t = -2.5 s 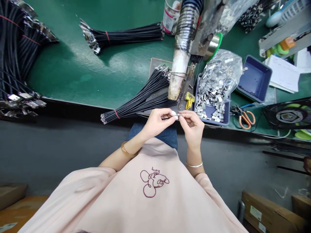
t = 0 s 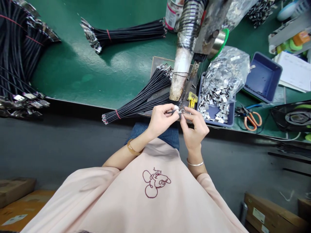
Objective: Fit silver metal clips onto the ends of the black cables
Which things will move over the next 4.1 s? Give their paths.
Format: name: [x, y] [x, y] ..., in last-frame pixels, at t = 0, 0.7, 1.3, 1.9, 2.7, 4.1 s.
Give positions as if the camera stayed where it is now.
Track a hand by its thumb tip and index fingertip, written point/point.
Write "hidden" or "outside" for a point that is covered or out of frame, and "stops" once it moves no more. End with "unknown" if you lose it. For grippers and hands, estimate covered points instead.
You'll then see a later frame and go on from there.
silver metal clip: [181, 111] [178, 118] [181, 111] [180, 113] [183, 118] [182, 115]
left hand: [178, 114]/[178, 116] [178, 117]/[175, 122] [178, 114]/[180, 115] [175, 115]/[178, 117] [179, 120]/[179, 123] [181, 118]/[179, 120]
right hand: [183, 117]/[181, 118] [182, 121]/[181, 121] [182, 117]/[181, 118] [182, 117]/[182, 119] [184, 120]/[183, 120] [197, 118]/[199, 115]

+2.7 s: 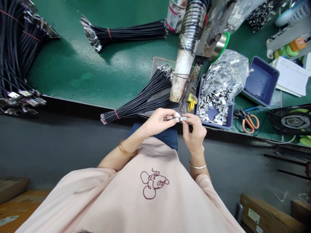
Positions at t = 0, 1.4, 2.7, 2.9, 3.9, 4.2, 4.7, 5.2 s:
silver metal clip: [183, 119] [182, 116] [182, 112] [182, 112] [171, 114] hidden hidden hidden
left hand: [179, 121]/[178, 124] [181, 119]/[178, 121] [184, 114]/[178, 116] [183, 114]/[177, 116] [171, 114]/[172, 115] [170, 108]/[170, 110] [176, 123]/[177, 124] [182, 118]/[179, 120]
right hand: [183, 122]/[182, 121] [197, 120]/[198, 116] [183, 119]/[183, 122] [183, 120]/[183, 123] [211, 108]/[211, 108] [210, 109]/[211, 110] [216, 113]/[214, 114] [189, 122]/[189, 121]

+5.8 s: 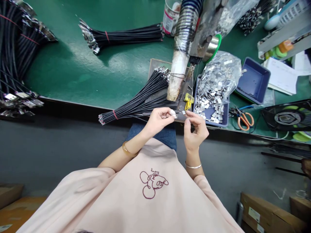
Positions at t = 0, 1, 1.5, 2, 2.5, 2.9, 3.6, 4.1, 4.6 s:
silver metal clip: [184, 113] [179, 111] [178, 111] [179, 112] [178, 113] [177, 119] [178, 110] [177, 111] [180, 118]
right hand: [185, 121]/[185, 120] [181, 118]/[179, 118] [180, 116]/[179, 118] [180, 116]/[180, 117] [179, 119]/[179, 119] [180, 121]/[179, 121] [180, 115]/[178, 116] [178, 117]/[177, 118] [184, 116]/[185, 117]

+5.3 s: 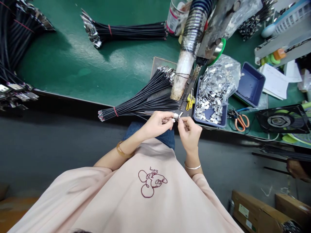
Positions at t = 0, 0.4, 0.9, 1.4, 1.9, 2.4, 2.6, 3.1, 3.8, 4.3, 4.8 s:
silver metal clip: [180, 115] [181, 115] [180, 111] [181, 110] [182, 127] hidden hidden hidden hidden hidden hidden
silver metal clip: hidden hidden hidden hidden hidden hidden hidden hidden [209, 112] [183, 116] [183, 116]
left hand: [174, 122]/[179, 122] [177, 119]/[179, 119] [179, 113]/[178, 115] [179, 112]/[178, 114] [177, 128]/[179, 128] [171, 118]/[172, 121] [172, 119]/[172, 122] [179, 125]/[173, 126] [181, 118]/[178, 118] [181, 120]/[179, 121] [180, 122]/[177, 122]
right hand: [179, 120]/[177, 124] [205, 119]/[207, 116] [183, 116]/[182, 118] [182, 117]/[183, 120] [230, 127]/[228, 127] [205, 109]/[206, 111] [207, 112]/[207, 114] [208, 113]/[209, 115] [209, 112]/[209, 114] [187, 117]/[187, 119] [188, 118]/[188, 120]

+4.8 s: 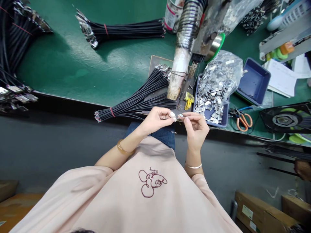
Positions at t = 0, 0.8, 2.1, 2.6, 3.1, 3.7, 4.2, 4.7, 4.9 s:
silver metal clip: [180, 116] [178, 114] [178, 110] [178, 112] [177, 112] [178, 108] [179, 109] [178, 117] [176, 119]
left hand: [178, 122]/[175, 122] [176, 116]/[176, 117] [175, 114]/[175, 115] [175, 114]/[174, 117] [173, 116]/[173, 120] [174, 111]/[175, 114] [174, 114]/[175, 116] [175, 118]/[175, 120] [175, 118]/[174, 121]
right hand: [185, 118]/[185, 120] [181, 121]/[181, 122] [180, 115]/[178, 116] [179, 118]/[178, 118] [179, 116]/[180, 118] [179, 113]/[178, 115] [180, 114]/[179, 116] [184, 117]/[181, 118] [181, 119]/[178, 117]

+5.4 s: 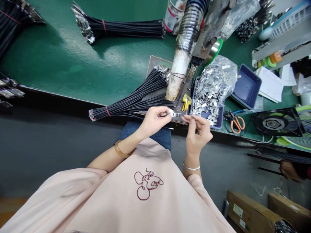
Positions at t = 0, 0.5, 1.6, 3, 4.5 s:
left hand: [174, 116]/[173, 118] [173, 114]/[172, 117] [174, 121]/[169, 131] [175, 113]/[172, 114] [168, 116]/[169, 118]
right hand: [191, 121]/[193, 116] [178, 117]/[178, 119] [182, 120]/[182, 119] [178, 117]/[178, 119] [207, 114]/[206, 116]

